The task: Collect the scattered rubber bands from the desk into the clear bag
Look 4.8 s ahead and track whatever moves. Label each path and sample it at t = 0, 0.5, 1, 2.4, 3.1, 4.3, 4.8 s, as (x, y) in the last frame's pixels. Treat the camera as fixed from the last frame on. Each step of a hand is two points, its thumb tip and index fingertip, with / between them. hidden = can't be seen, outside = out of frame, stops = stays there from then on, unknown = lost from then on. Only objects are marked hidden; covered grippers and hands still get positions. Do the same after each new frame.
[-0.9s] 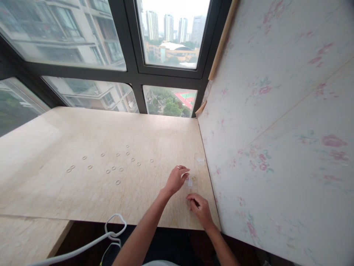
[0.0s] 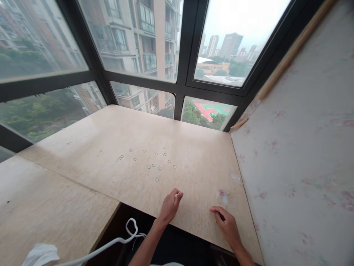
small rubber band: (134, 160) (134, 160) (134, 160) (189, 183) (236, 198) (230, 194) (231, 195)
left hand: (182, 192)/(180, 199) (171, 192)/(171, 197) (173, 205)/(172, 206) (173, 202)/(172, 208) (177, 202)/(174, 207) stops
right hand: (214, 212)/(210, 211) (162, 176)/(156, 176) (131, 162)/(132, 158) (192, 180)/(194, 186) (236, 194)/(236, 197) (232, 193)/(231, 196) (233, 194)/(231, 196)

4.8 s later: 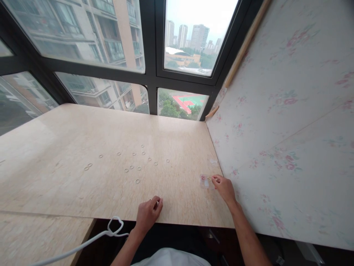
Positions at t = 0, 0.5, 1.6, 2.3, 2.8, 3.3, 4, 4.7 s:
small rubber band: (86, 168) (86, 168) (84, 171) (116, 168) (189, 175) (210, 175) hidden hidden
left hand: (161, 200)/(159, 205) (145, 185)/(145, 192) (83, 172)/(86, 174) (115, 162)/(113, 166) (190, 173)/(187, 171) (210, 174)/(212, 175) (204, 170)/(207, 169) (174, 184)/(178, 182)
right hand: (212, 177)/(211, 179) (192, 197)/(190, 197) (186, 201)/(187, 198) (187, 199)/(186, 198) (189, 196)/(186, 196) (190, 198)/(190, 203) (190, 197)/(186, 198) (183, 193)/(182, 196)

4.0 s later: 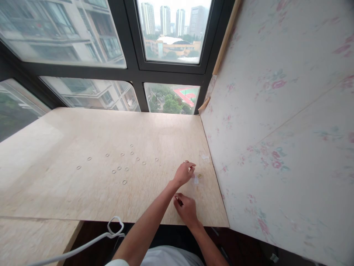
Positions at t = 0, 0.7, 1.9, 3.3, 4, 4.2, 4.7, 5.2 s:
small rubber band: (157, 160) (157, 160) (157, 160) (157, 160) (157, 160) (157, 160) (161, 160) (177, 162)
left hand: (193, 168)/(196, 166) (159, 184)/(164, 182) (155, 187)/(160, 184) (150, 185)/(154, 184) (154, 161)/(157, 155) (155, 160)/(160, 156) (157, 163)/(162, 162) (173, 166)/(179, 163)
right hand: (176, 197)/(173, 198) (168, 194)/(168, 196) (139, 165)/(142, 164) (183, 197)/(184, 197) (178, 200)/(179, 199) (178, 200)/(179, 199) (179, 198)/(179, 198) (181, 196)/(179, 196)

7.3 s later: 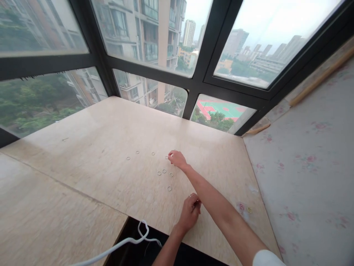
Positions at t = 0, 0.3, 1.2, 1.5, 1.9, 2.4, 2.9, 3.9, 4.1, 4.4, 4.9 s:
small rubber band: (166, 157) (169, 159) (220, 183) (252, 209) (252, 212) (247, 210) hidden hidden hidden hidden hidden
small rubber band: (128, 158) (128, 158) (128, 158) (128, 158) (128, 158) (128, 158) (128, 158) (128, 158) (128, 158) (130, 156) (139, 153)
left hand: (198, 203)/(203, 207) (198, 200)/(201, 204) (200, 205)/(206, 207) (202, 206)/(207, 208) (201, 208)/(206, 209) (201, 208)/(206, 210) (199, 205)/(202, 205) (126, 163)/(128, 159) (126, 159)/(128, 157) (128, 159)/(130, 160) (139, 157)/(140, 154)
right hand: (168, 157)/(169, 158) (167, 158)/(170, 158) (221, 182)/(222, 186) (253, 207)/(252, 213) (252, 213)/(248, 214) (251, 214)/(244, 211) (228, 223)/(221, 218) unknown

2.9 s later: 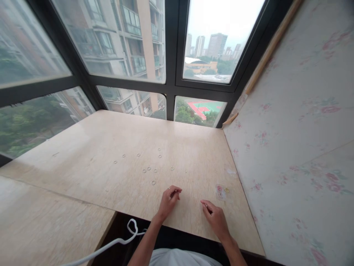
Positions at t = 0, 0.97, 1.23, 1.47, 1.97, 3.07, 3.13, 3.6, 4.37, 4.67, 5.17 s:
small rubber band: (115, 162) (115, 162) (114, 163) (116, 161) (124, 157) (222, 187) (222, 187) hidden hidden hidden hidden
left hand: (177, 192)/(180, 192) (112, 167)/(114, 163) (112, 163)/(114, 162) (114, 163)/(116, 165) (123, 159)/(125, 157) (221, 190)/(225, 186) (222, 190)/(225, 185) (188, 182)/(189, 180) (182, 186)/(183, 187) (183, 184)/(184, 185) (181, 184)/(183, 183)

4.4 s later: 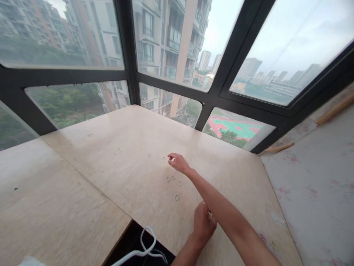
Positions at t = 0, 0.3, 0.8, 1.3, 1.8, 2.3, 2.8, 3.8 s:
small rubber band: (164, 158) (163, 157) (169, 162) (186, 176) (210, 203) (232, 225) (261, 249) (272, 244)
right hand: (170, 161)/(167, 158) (162, 157)/(163, 156) (166, 163)/(168, 163) (187, 172)/(188, 175) (214, 202)/(211, 200) (240, 226)/(237, 228) (274, 257)/(267, 256) (283, 252)/(275, 245)

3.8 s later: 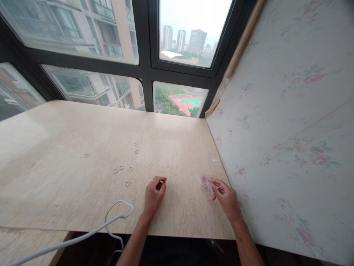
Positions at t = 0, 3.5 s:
small rubber band: (87, 155) (125, 142)
left hand: (164, 182)/(167, 181) (125, 140)/(122, 138)
right hand: (212, 184)/(210, 181) (188, 196)/(186, 203)

